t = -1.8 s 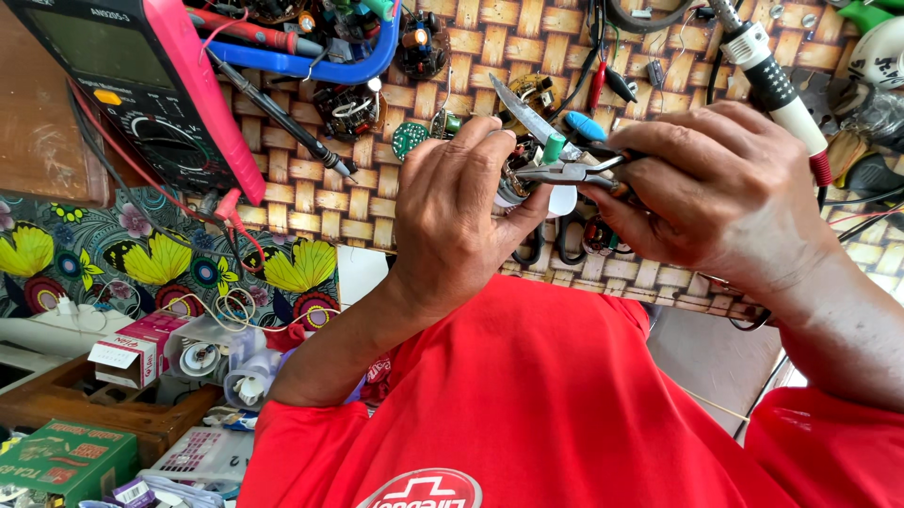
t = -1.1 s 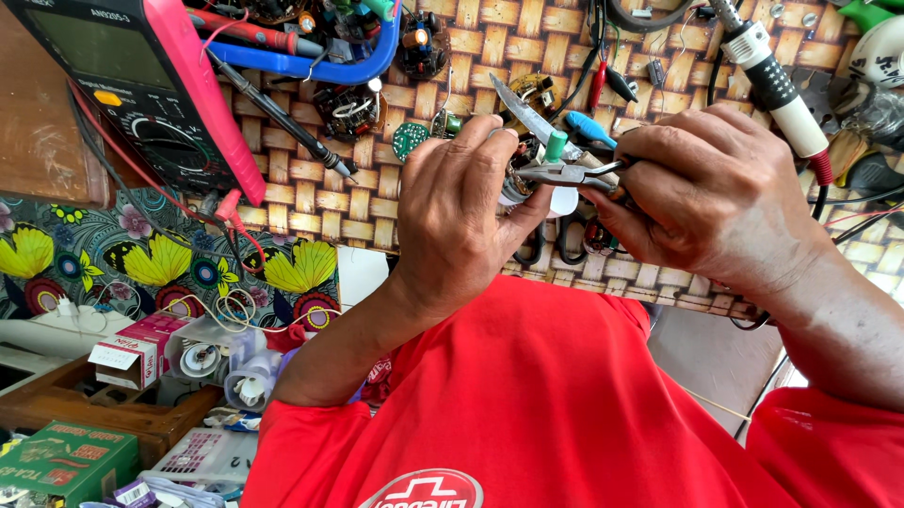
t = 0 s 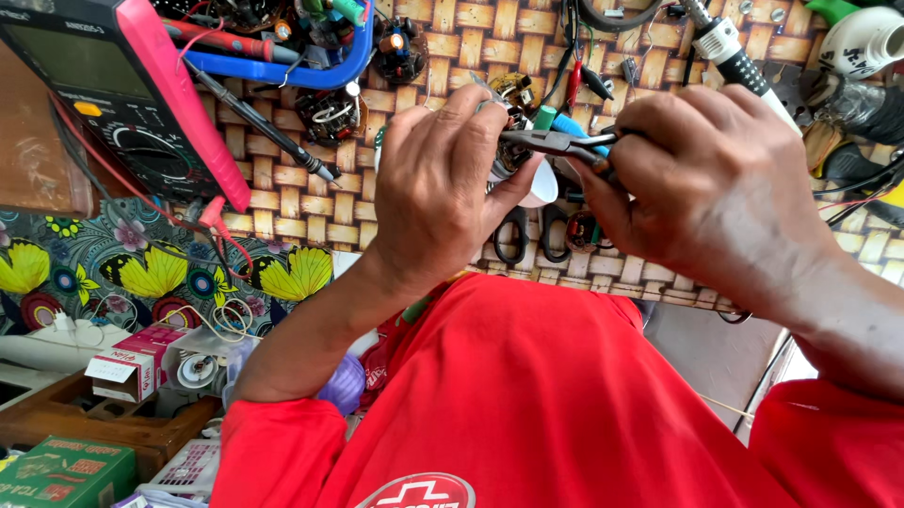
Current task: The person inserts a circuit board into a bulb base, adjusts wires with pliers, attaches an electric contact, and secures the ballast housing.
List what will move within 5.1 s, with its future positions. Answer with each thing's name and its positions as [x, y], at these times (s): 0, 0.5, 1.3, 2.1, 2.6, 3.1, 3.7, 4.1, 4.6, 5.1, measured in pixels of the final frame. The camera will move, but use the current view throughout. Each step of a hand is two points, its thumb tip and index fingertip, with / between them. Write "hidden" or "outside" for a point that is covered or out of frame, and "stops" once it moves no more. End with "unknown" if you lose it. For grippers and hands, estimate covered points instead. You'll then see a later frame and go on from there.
needle-nose pliers: [565, 144] [589, 113] [588, 109] [587, 111] [587, 114] [598, 141] [576, 162] [576, 159] [606, 149] [604, 157]
spiral bulb with exposed circuit board: [504, 147] [521, 121] [521, 119] [528, 117] [521, 119] [507, 121] [494, 126] [499, 125] [493, 136] [500, 150]
white bulb base housing with screw cap: [538, 185] [545, 164] [547, 157] [550, 156] [548, 161] [551, 152] [542, 115] [554, 124] [571, 143] [563, 141]
left hand: [544, 149]/[502, 113] [564, 120]/[527, 75] [560, 111]/[522, 74] [566, 114]/[526, 72] [560, 120]/[522, 79] [543, 135]/[507, 88] [550, 133]/[481, 100] [556, 131]/[496, 95] [564, 182]/[497, 96] [556, 162]/[503, 118]
right hand: [565, 157]/[633, 166] [586, 122]/[666, 122] [591, 119]/[633, 121] [594, 115]/[657, 137] [597, 115]/[654, 129] [579, 148]/[639, 141] [578, 171]/[609, 159] [585, 164]/[619, 156] [598, 159]/[631, 155] [604, 165]/[637, 149]

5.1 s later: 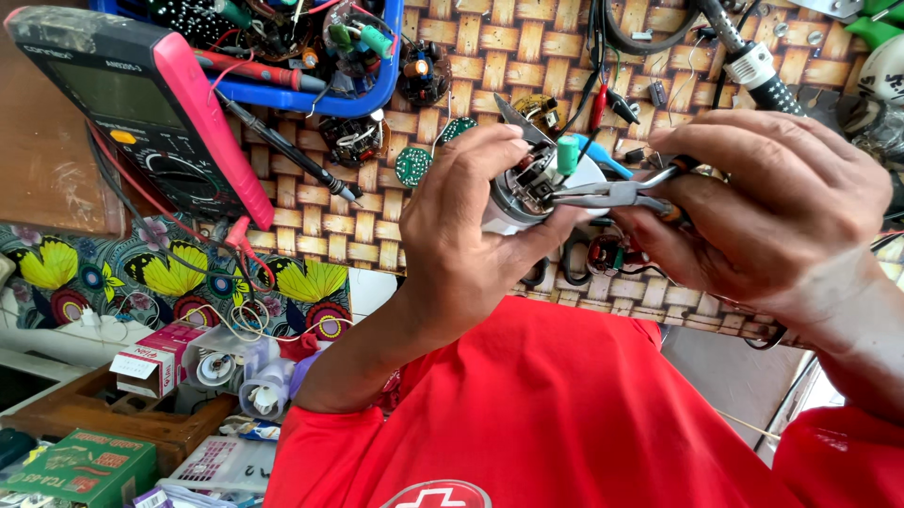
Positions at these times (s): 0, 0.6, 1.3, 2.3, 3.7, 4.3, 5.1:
needle-nose pliers: [624, 193] [597, 197] [600, 192] [604, 196] [582, 176] [595, 164] [582, 166]
spiral bulb with exposed circuit board: [518, 186] [533, 179] [533, 177] [544, 179] [516, 146] [535, 144] [514, 132]
white bulb base housing with screw cap: [583, 179] [572, 178] [566, 173] [575, 179] [551, 154] [570, 155] [558, 129]
left hand: [575, 198]/[523, 156] [564, 186]/[520, 154] [559, 180]/[520, 152] [564, 191]/[531, 155] [536, 153]/[503, 115] [559, 154]/[526, 125] [568, 132]/[506, 102]
right hand: [625, 202]/[659, 186] [599, 198]/[642, 186] [600, 197]/[647, 189] [609, 207]/[681, 203] [590, 188]/[665, 200] [583, 170]/[683, 169] [585, 191]/[647, 210]

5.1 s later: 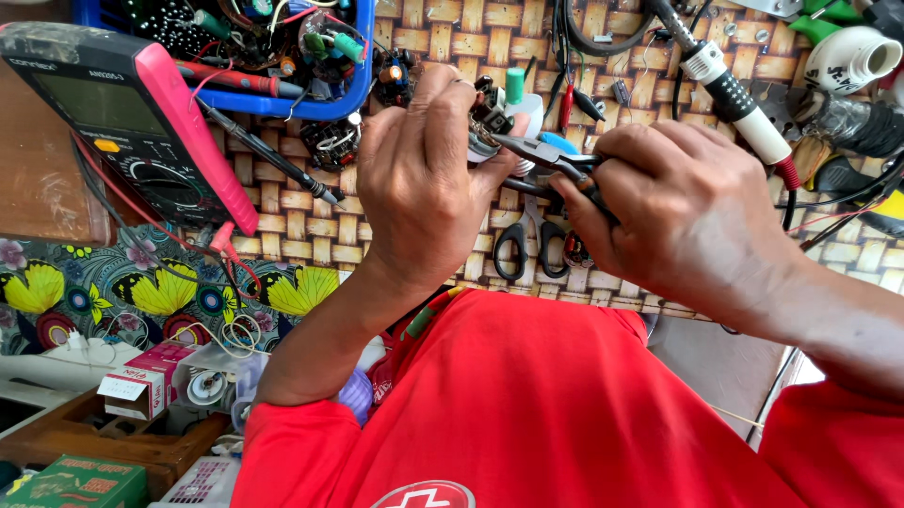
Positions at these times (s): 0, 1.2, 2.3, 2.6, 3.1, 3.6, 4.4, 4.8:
needle-nose pliers: [551, 157] [558, 150] [563, 159] [555, 157] [558, 161] [559, 159] [565, 171] [550, 167]
spiral bulb with exposed circuit board: [483, 124] [505, 142] [475, 162] [482, 169] [484, 172] [495, 175] [500, 169] [493, 169]
white bulb base housing with screw cap: [524, 120] [522, 173] [535, 200] [535, 203] [536, 204] [530, 192] [532, 180] [530, 183]
left hand: [534, 122]/[473, 96] [511, 163]/[488, 116] [532, 183]/[485, 132] [537, 190]/[491, 145] [540, 197]/[494, 147] [536, 185]/[496, 145] [538, 169]/[490, 140] [535, 170]/[482, 145]
right hand: [555, 180]/[614, 196] [555, 166]/[623, 161] [558, 173]/[621, 162] [551, 165]/[621, 155] [559, 166]/[623, 163] [565, 174]/[631, 182] [570, 191]/[621, 202] [559, 184]/[620, 191]

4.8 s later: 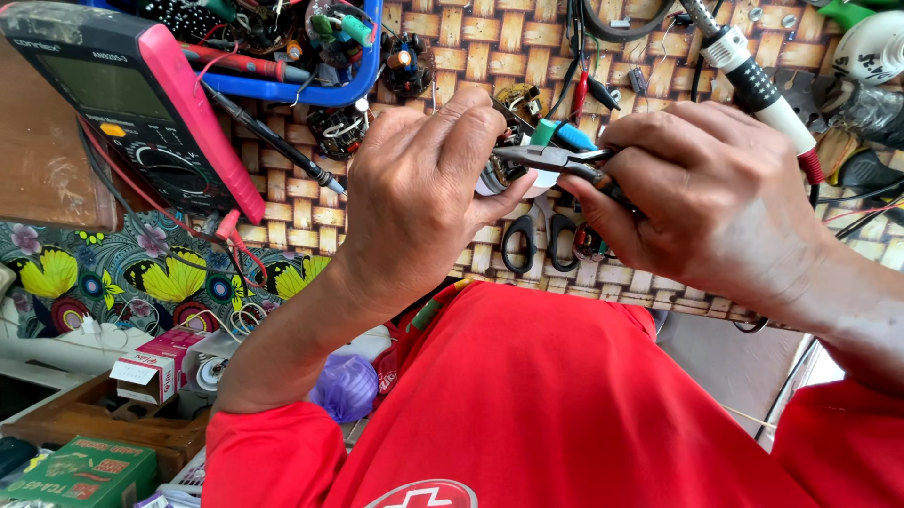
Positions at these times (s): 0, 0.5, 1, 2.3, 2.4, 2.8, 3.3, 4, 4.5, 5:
needle-nose pliers: [559, 159] [563, 162] [569, 161] [570, 190] [567, 178] [572, 180] [575, 181] [568, 158] stops
spiral bulb with exposed circuit board: [500, 161] [500, 140] [508, 142] [504, 144] [504, 144] [514, 141] [520, 143] [510, 140] [495, 146] [504, 145]
white bulb base housing with screw cap: [538, 176] [533, 137] [531, 142] [545, 142] [545, 142] [549, 140] [550, 146] [534, 166] [535, 148] [537, 144]
left hand: [544, 162]/[490, 137] [536, 158]/[490, 114] [541, 155]/[500, 116] [552, 155]/[501, 113] [543, 152]/[499, 112] [539, 147]/[507, 110] [544, 156]/[511, 116] [542, 160]/[498, 118] [523, 168]/[486, 113] [539, 154]/[493, 122]
right hand: [568, 177]/[632, 185] [574, 184]/[625, 195] [574, 190]/[614, 190] [577, 230]/[572, 204] [580, 211]/[560, 206] [581, 213]/[562, 199] [584, 209]/[590, 211] [575, 167]/[656, 175] [572, 176]/[628, 168] [570, 174]/[625, 169]

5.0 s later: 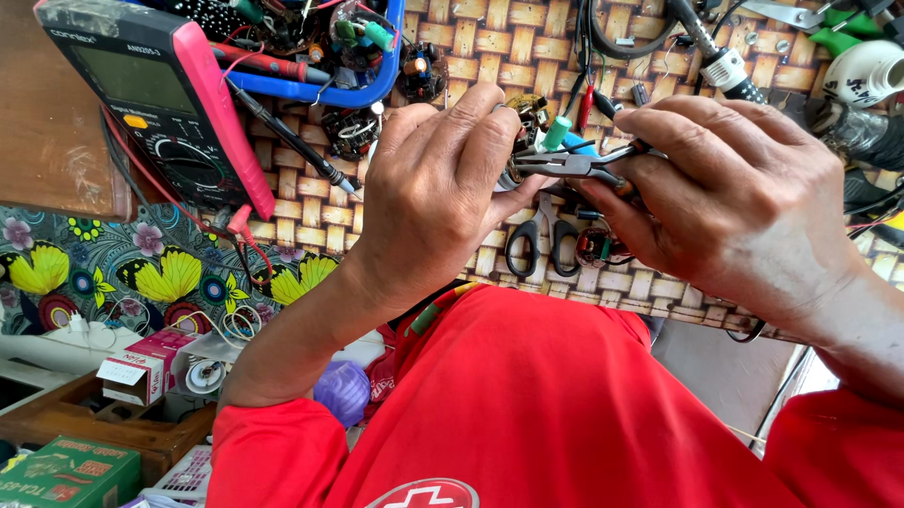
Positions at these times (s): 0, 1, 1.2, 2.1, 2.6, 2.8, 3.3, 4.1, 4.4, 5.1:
needle-nose pliers: [581, 165] [581, 175] [590, 188] [673, 95] [616, 115] [618, 109] [748, 134] stops
spiral bulb with exposed circuit board: [517, 147] [527, 145] [465, 144] [458, 116] [473, 127] [490, 105] [605, 22] [674, 72] [679, 88] [653, 37]
white bulb base housing with screw cap: [548, 147] [551, 153] [546, 155] [545, 145] [549, 184] [562, 179] [666, 93] outside outside outside
left hand: [549, 157]/[508, 124] [549, 170]/[518, 117] [522, 128]/[523, 124] [536, 158]/[469, 67] [511, 216]/[471, 71] [510, 198]/[487, 48] [660, 81]/outside outside [761, 51]/outside [739, 57]/outside
right hand: [578, 177]/[631, 174] [589, 191]/[639, 199] [592, 216]/[615, 216] [687, 121]/[678, 150] [609, 148]/[649, 146] [614, 142]/[657, 147] [648, 152]/[663, 34] outside outside outside

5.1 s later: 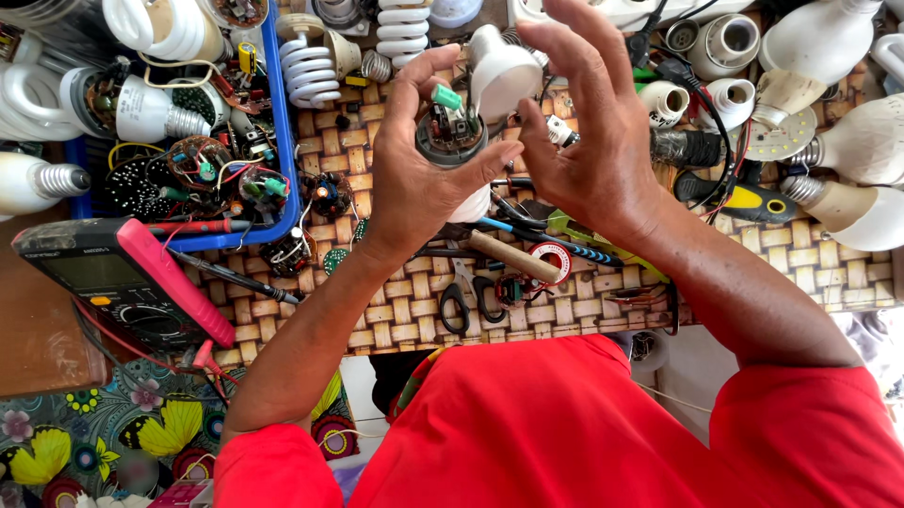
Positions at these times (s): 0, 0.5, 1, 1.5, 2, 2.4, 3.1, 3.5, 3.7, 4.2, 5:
spiral bulb with exposed circuit board: [453, 145] [457, 159] [462, 164] [449, 158] [470, 175] [468, 179] [466, 176] [462, 173] [460, 171] [464, 180] [468, 186]
white bulb base housing with screw cap: [503, 76] [506, 114] [507, 119] [490, 93] [528, 78] [533, 90] [530, 89] [528, 87] [515, 82] [513, 85] [529, 91]
left hand: [515, 143]/[456, 57] [531, 170]/[470, 80] [536, 189]/[479, 90] [519, 184]/[460, 85] [515, 195]/[469, 114] [487, 198]/[473, 115] [493, 188]/[469, 116] [495, 182]/[467, 115] [493, 175]/[459, 95] [491, 170]/[473, 81] [384, 89]/[485, 95]
right hand: [528, 92]/[527, 32] [550, 132]/[482, 125] [534, 136]/[493, 128] [519, 111]/[495, 58] [538, 121]/[567, 37] [549, 133]/[580, 60] [549, 131]/[576, 56] [546, 130]/[573, 51] [529, 124]/[556, 42] [532, 116]/[548, 39] [496, 135]/[551, 71]

